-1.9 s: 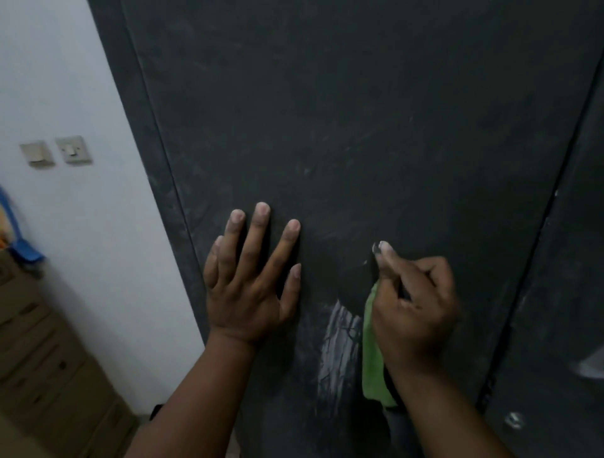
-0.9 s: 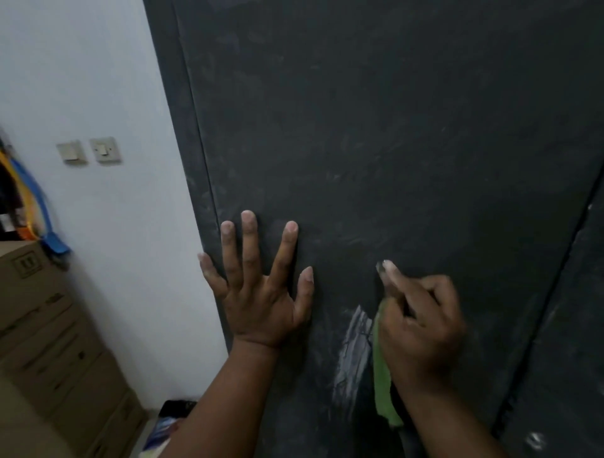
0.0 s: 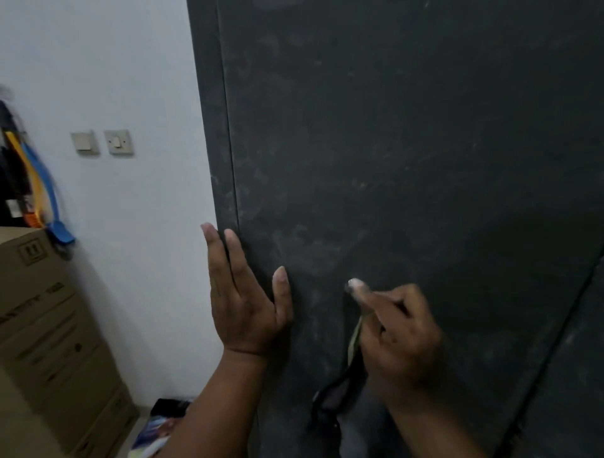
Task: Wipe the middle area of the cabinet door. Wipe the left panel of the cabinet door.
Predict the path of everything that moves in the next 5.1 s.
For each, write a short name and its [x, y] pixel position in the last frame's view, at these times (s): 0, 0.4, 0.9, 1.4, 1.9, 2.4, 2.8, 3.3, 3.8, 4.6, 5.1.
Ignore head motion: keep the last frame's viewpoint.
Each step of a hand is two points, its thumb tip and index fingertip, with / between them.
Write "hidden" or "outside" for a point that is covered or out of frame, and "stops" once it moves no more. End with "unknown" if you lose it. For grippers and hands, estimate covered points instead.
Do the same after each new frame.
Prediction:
green and grey cleaning cloth: [351, 378] [325, 391] [300, 390] [288, 379] [282, 344] [274, 401] [246, 407] [241, 382] [257, 336] [252, 338] [272, 361]
left hand: [275, 264]/[224, 231] [253, 265]/[213, 239] [244, 265]/[223, 242] [233, 266]/[221, 239] [230, 269]/[222, 239] [254, 330]/[261, 321] [244, 308]/[233, 295] [233, 279]/[229, 268] [240, 218]/[234, 214] [229, 229]/[222, 223] [260, 262]/[256, 253]
right hand: [376, 295]/[359, 278] [329, 285]/[313, 271] [304, 288]/[289, 278] [296, 272]/[282, 260] [271, 224]/[266, 218] [282, 318]/[280, 318] [272, 305]/[251, 295] [320, 224]/[322, 184] [319, 227]/[323, 186] [316, 234]/[324, 189] [315, 234]/[324, 188]

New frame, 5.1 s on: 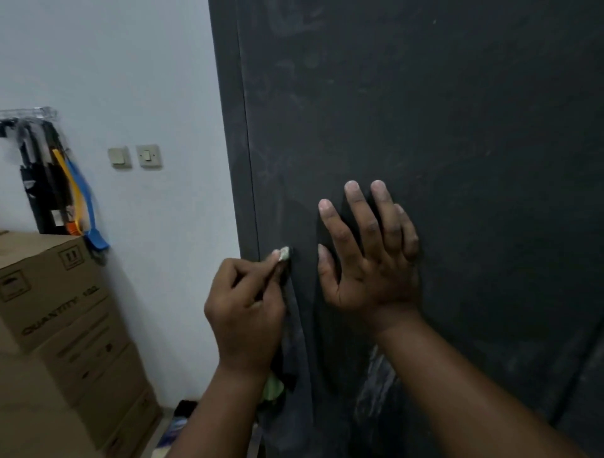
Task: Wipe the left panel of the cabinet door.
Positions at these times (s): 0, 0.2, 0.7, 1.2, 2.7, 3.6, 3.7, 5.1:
green and grey cleaning cloth: [288, 364] [282, 309] [275, 348] [271, 391] [302, 387] [360, 400] [367, 394] [456, 456]
left hand: [276, 268]/[272, 260] [260, 180]/[253, 169] [257, 247]/[254, 239] [253, 311]/[251, 298] [294, 299]/[290, 287] [331, 313]/[331, 299] [335, 306]/[334, 292] [428, 372]/[433, 359]
right hand: [329, 241]/[336, 197] [328, 242]/[336, 198] [328, 244]/[336, 199] [321, 257]/[332, 211] [398, 262]/[409, 219] [423, 271]/[428, 232] [429, 272]/[434, 234] [491, 310]/[486, 275]

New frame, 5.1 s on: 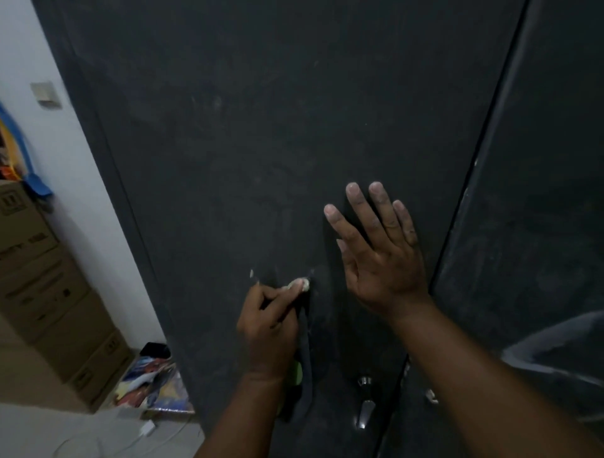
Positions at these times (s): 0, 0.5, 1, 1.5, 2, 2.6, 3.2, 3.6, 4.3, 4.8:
green and grey cleaning cloth: [301, 359] [331, 371] [335, 372] [327, 334] [309, 339] [306, 354] [337, 367] [378, 348] [387, 385] [401, 368]
left hand: [296, 294]/[297, 281] [326, 298]/[332, 290] [317, 266]/[317, 239] [259, 201]/[226, 151] [262, 205]/[233, 160] [262, 209]/[255, 176] [314, 205]/[307, 165] [365, 196]/[364, 155] [369, 206]/[366, 158] [370, 215]/[366, 167]
right hand: [349, 235]/[339, 201] [357, 309]/[359, 276] [344, 286]/[361, 264] [344, 264]/[343, 259] [342, 273]/[339, 267] [328, 267]/[328, 260] [355, 293]/[351, 285] [396, 271]/[394, 262] [391, 299]/[383, 289] [427, 304]/[425, 299]

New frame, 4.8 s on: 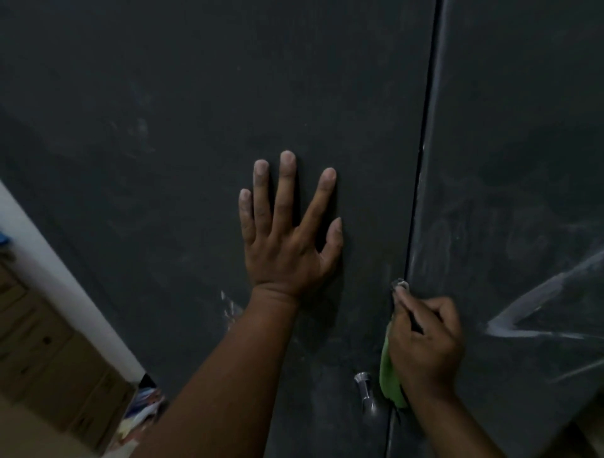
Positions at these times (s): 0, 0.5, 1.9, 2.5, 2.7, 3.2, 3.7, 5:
green and grey cleaning cloth: [389, 364] [386, 356] [393, 337] [399, 316] [400, 332] [427, 336] [423, 341] [455, 304]
left hand: [331, 215]/[317, 167] [330, 215]/[315, 169] [331, 215]/[318, 169] [421, 178]/[401, 123] [418, 177]/[399, 124] [415, 178]/[397, 124] [412, 183]/[400, 130] [416, 197]/[411, 149]
right hand: [405, 295]/[403, 289] [404, 291]/[404, 283] [410, 249]/[407, 246] [416, 244]/[413, 240] [414, 275]/[411, 268] [446, 278]/[438, 276] [436, 273]/[432, 261] [486, 223]/[490, 214]

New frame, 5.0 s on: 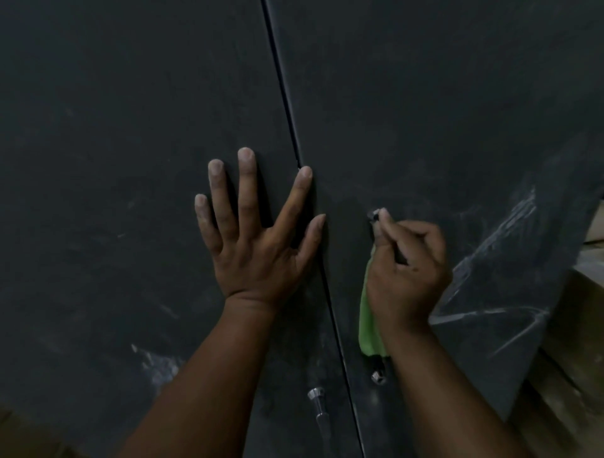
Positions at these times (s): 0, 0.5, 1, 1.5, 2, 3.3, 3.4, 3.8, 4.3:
green and grey cleaning cloth: [368, 312] [366, 298] [370, 308] [405, 314] [449, 307] [472, 326] [477, 309] [490, 318] [495, 315]
left hand: [312, 213]/[291, 167] [305, 213]/[293, 167] [310, 216]/[296, 169] [323, 202]/[305, 162] [396, 176]/[400, 128] [437, 170]/[426, 126] [459, 166]/[456, 122] [472, 167]/[485, 114] [478, 173]/[490, 119]
right hand: [385, 226]/[386, 217] [389, 200]/[392, 187] [394, 204]/[399, 192] [418, 207]/[420, 194] [445, 219]/[442, 211] [453, 263]/[459, 247] [489, 235]/[498, 222] [483, 255]/[489, 239] [491, 260]/[497, 246]

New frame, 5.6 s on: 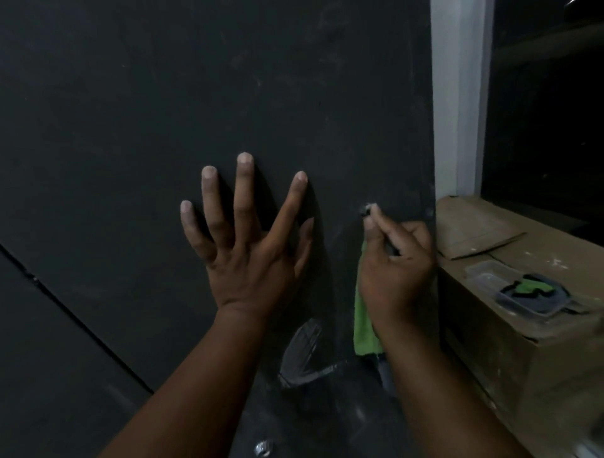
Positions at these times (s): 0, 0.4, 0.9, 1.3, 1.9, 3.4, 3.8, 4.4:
green and grey cleaning cloth: [364, 312] [380, 319] [387, 311] [367, 318] [371, 295] [380, 331] [401, 307] [409, 313]
left hand: [306, 219]/[292, 175] [305, 218]/[300, 175] [309, 222]/[305, 175] [305, 222]/[303, 175] [311, 224]/[304, 176] [344, 197]/[344, 145] [348, 200]/[344, 146] [348, 203]/[344, 149]
right hand: [370, 225]/[377, 212] [396, 233]/[403, 223] [409, 222]/[418, 212] [356, 234]/[355, 222] [402, 199]/[411, 184] [367, 250]/[364, 240] [424, 227]/[432, 213] [425, 242]/[432, 229]

